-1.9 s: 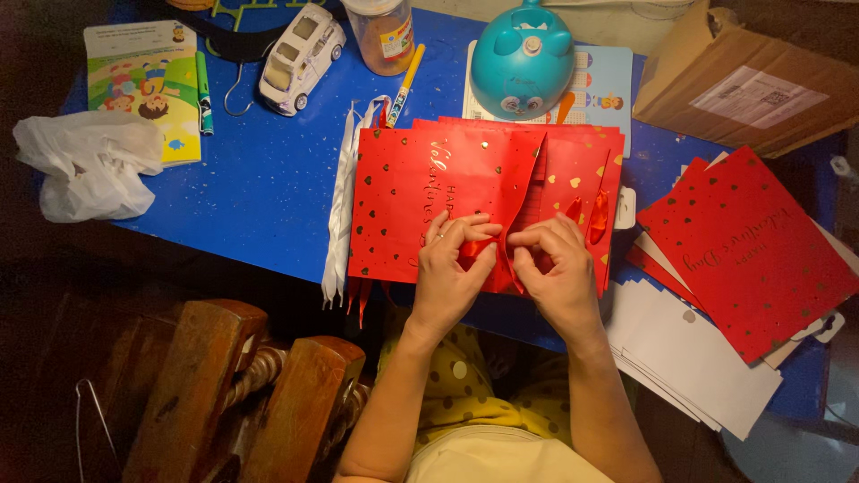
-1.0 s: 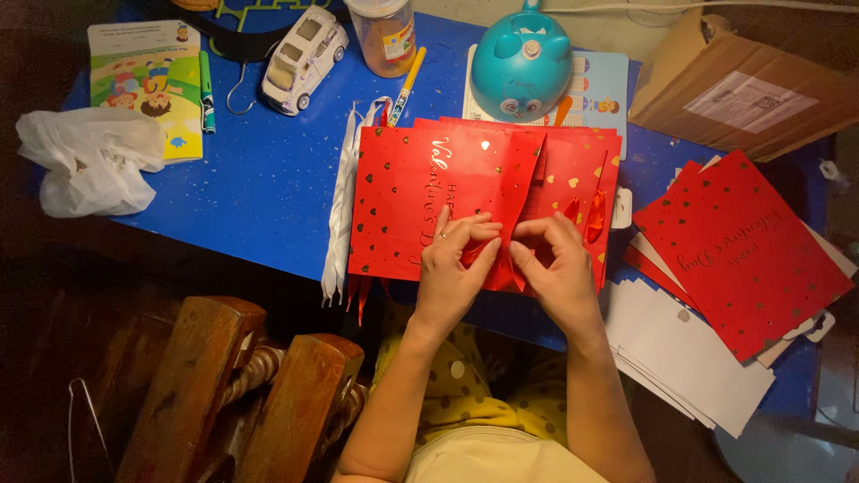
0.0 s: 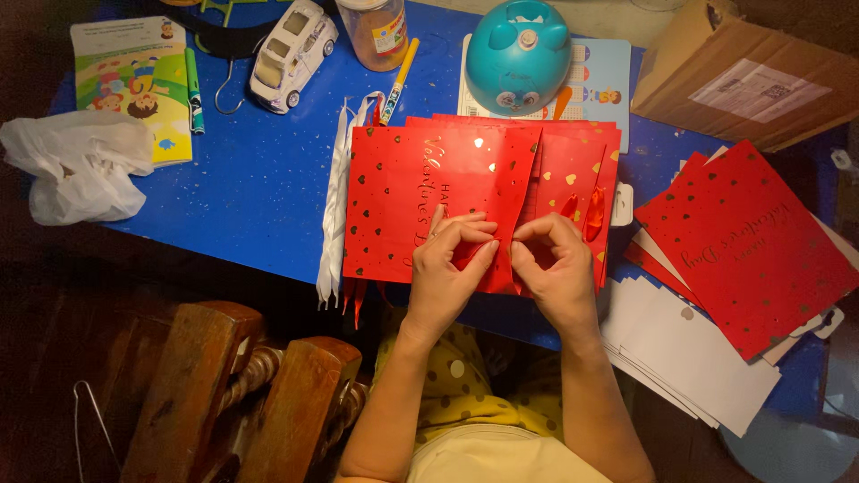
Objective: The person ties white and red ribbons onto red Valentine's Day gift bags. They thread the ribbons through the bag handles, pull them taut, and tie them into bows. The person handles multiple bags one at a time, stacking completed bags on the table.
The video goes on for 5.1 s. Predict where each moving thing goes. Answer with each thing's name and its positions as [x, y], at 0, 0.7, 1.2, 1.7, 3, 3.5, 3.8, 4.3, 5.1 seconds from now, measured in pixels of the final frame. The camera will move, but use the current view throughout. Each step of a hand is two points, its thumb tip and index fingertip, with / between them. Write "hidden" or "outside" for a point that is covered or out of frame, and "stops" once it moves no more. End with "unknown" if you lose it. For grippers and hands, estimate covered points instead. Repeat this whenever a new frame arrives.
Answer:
red Valentine's gift bag: [436, 201] [438, 202] [449, 200] [525, 170] [506, 212] [533, 224] [700, 265] [723, 269] [723, 269]
red Valentine's gift bag: [566, 170] [566, 170] [566, 170] [566, 170] [566, 170] [566, 170] [566, 170] [566, 170] [486, 219]
red ribbon handle: [470, 251] [476, 251] [469, 249] [324, 178] hidden hidden hidden hidden hidden
left hand: [494, 244]/[488, 241] [485, 245]/[478, 248] [470, 234]/[461, 238] [334, 168]/[327, 176] [550, 337]/[560, 218] [589, 361]/[625, 346] [604, 350]/[645, 341] [703, 422]/[738, 411] [572, 250]/[547, 244]
right hand: [514, 246]/[520, 244] [505, 245]/[512, 245] [526, 232]/[534, 235] [616, 209]/[668, 170] [581, 272]/[644, 227] [643, 296]/[646, 273] [759, 357]/[779, 334] [779, 371]/[815, 357] [573, 273]/[582, 244]

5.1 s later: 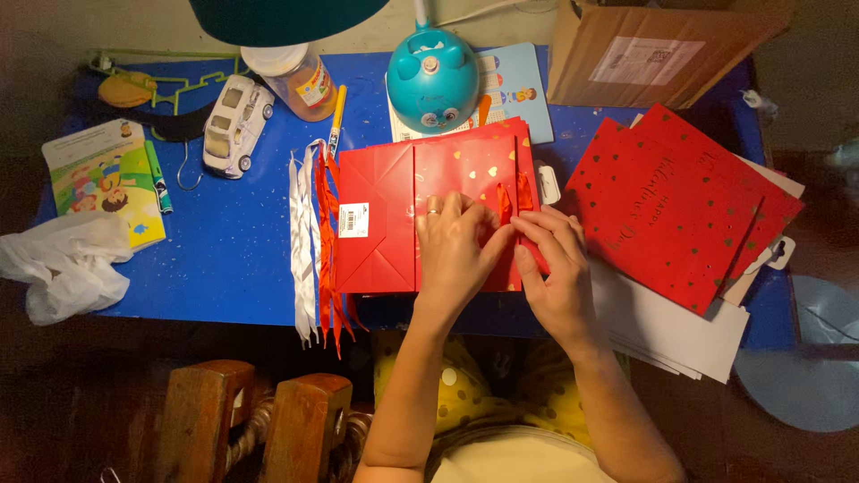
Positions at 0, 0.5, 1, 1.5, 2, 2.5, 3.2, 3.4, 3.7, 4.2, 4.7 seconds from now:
red ribbon handle: [503, 204] [472, 224] [453, 170] [447, 172] [443, 176] [442, 176] [446, 176] [448, 179] [445, 182] [437, 164] [430, 168]
left hand: [513, 227]/[490, 227] [454, 215]/[474, 213] [505, 244]/[502, 207] [483, 231]/[477, 231] [474, 242]/[472, 238] [479, 243]/[481, 234] [479, 248]/[475, 243] [477, 242]/[470, 238] [479, 247]/[462, 211] [500, 197]/[496, 170] [478, 192]/[472, 189]
right hand: [517, 248]/[517, 219] [499, 246]/[508, 216] [520, 245]/[525, 207] [510, 246]/[510, 228] [502, 250]/[504, 235] [507, 251]/[511, 233] [505, 248]/[507, 241] [508, 252]/[511, 238] [509, 254]/[512, 238] [521, 239]/[518, 220] [512, 214]/[506, 192]

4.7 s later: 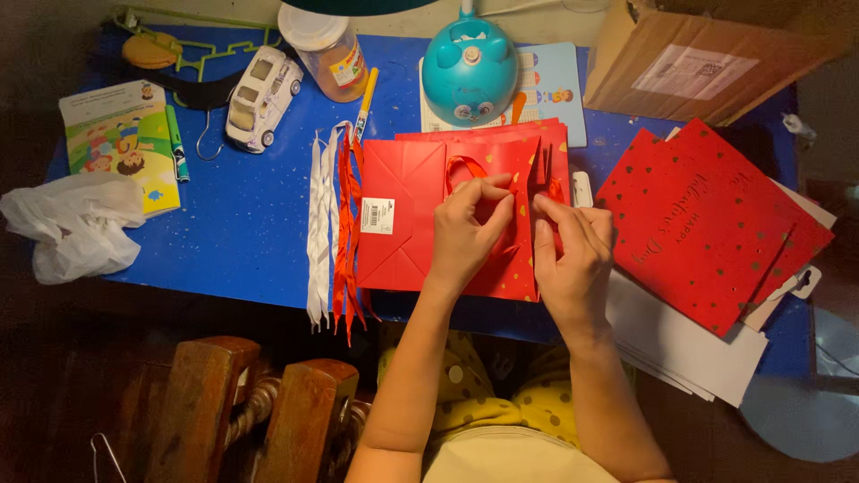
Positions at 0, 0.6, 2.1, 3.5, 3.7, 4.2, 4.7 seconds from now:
red ribbon handle: [462, 168] [462, 168] [462, 172] [344, 191] [325, 154] [357, 151] hidden
left hand: [508, 197]/[502, 193] [502, 205]/[495, 208] [502, 207]/[497, 208] [329, 245]/[322, 240] [321, 240]/[317, 235] [388, 216]/[367, 202] [393, 216]/[366, 167]
right hand: [541, 223]/[539, 201] [520, 203]/[526, 187] [520, 200]/[521, 203] [368, 143]/[375, 140] [330, 87]/[341, 83] [367, 133]/[361, 119] [500, 294]/[493, 224]

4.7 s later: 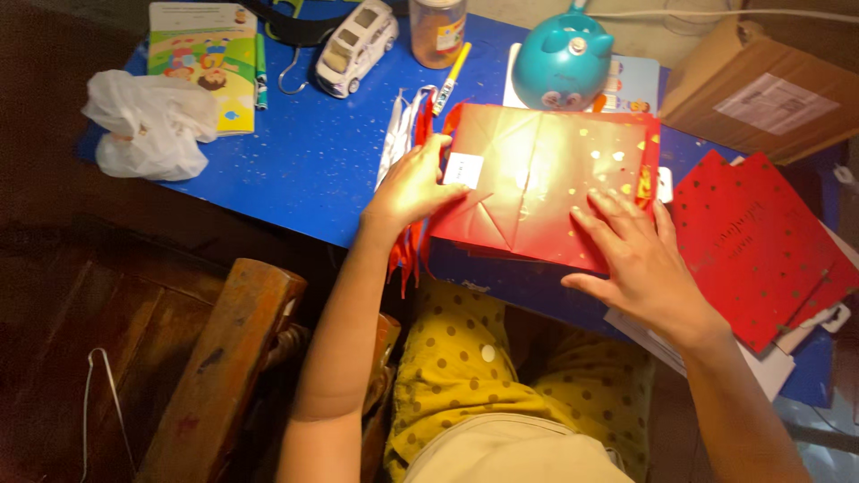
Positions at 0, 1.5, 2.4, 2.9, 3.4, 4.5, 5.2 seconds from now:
red Valentine's gift bag: [540, 188] [535, 195] [545, 204] stops
red ribbon handle: hidden hidden [605, 206] [576, 200] [578, 221] [561, 202] [556, 202]
left hand: [464, 191]/[447, 140] [622, 215]/[606, 204] [588, 210]/[588, 205] [605, 218]/[619, 197] [609, 273]/[600, 240] [574, 248]/[576, 237] [570, 243]/[570, 239]
right hand: [567, 279]/[577, 211] [637, 214]/[637, 199] [610, 221]/[623, 199] [606, 230]/[632, 197] [602, 230]/[634, 194] [586, 265]/[602, 249] [586, 258]/[599, 253]

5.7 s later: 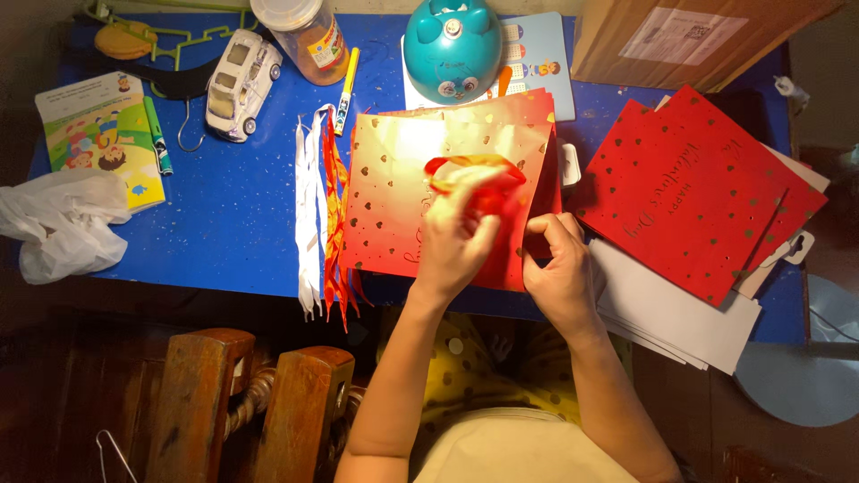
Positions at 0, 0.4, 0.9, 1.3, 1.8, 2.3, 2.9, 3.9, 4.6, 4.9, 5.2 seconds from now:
red Valentine's gift bag: [440, 200] [441, 200] [432, 200] [436, 201] [438, 202] [437, 202] [442, 203] [463, 176] [463, 176] [463, 176] [456, 185]
red ribbon handle: [470, 174] [475, 163] [463, 165] [469, 164] [468, 166] [469, 169] [470, 164] [392, 215] [338, 195] [352, 188] hidden
left hand: [490, 216]/[499, 175] [506, 191]/[519, 162] [495, 181]/[493, 174] [500, 182]/[506, 165] [500, 186]/[503, 179] [501, 187]/[503, 184] [482, 196]/[499, 164] [377, 177]/[378, 147] [329, 120]/[333, 103] [345, 125]/[340, 96] [378, 159]/[360, 116]
right hand: [523, 247]/[528, 235] [516, 241]/[520, 229] [514, 191]/[523, 170] [520, 191]/[526, 176] [524, 198]/[528, 187] [530, 191]/[530, 188] [531, 193]/[534, 193] [425, 258]/[408, 251] [343, 306]/[329, 264] [343, 309]/[324, 275] [400, 280]/[387, 242]

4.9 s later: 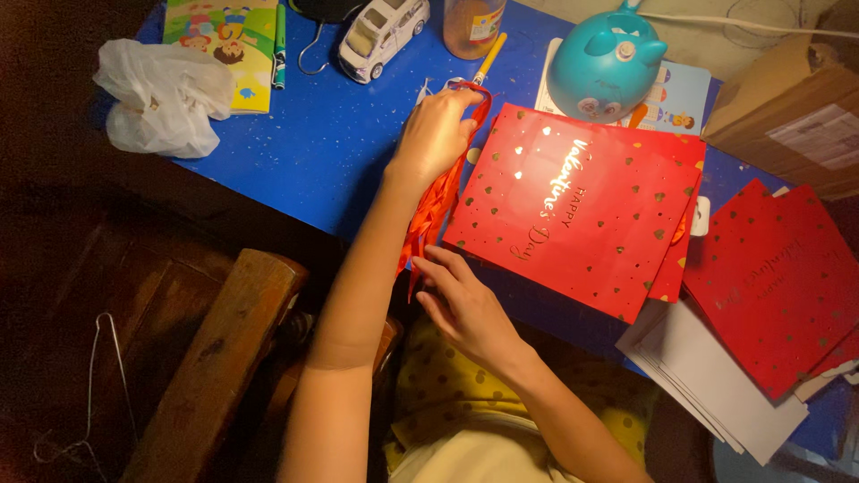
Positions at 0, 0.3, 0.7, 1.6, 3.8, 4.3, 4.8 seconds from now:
red Valentine's gift bag: [570, 211] [560, 215] [580, 213] [749, 206] outside stops
left hand: [473, 119]/[480, 91] [494, 164]/[491, 116] [516, 131]/[515, 79] [578, 224]/[586, 190] unknown
right hand: [421, 297]/[417, 260] [503, 294]/[513, 256] [639, 322]/[637, 252] [713, 297]/[720, 271] [777, 330]/[797, 302] [764, 304]/[783, 277] [746, 299]/[780, 267]

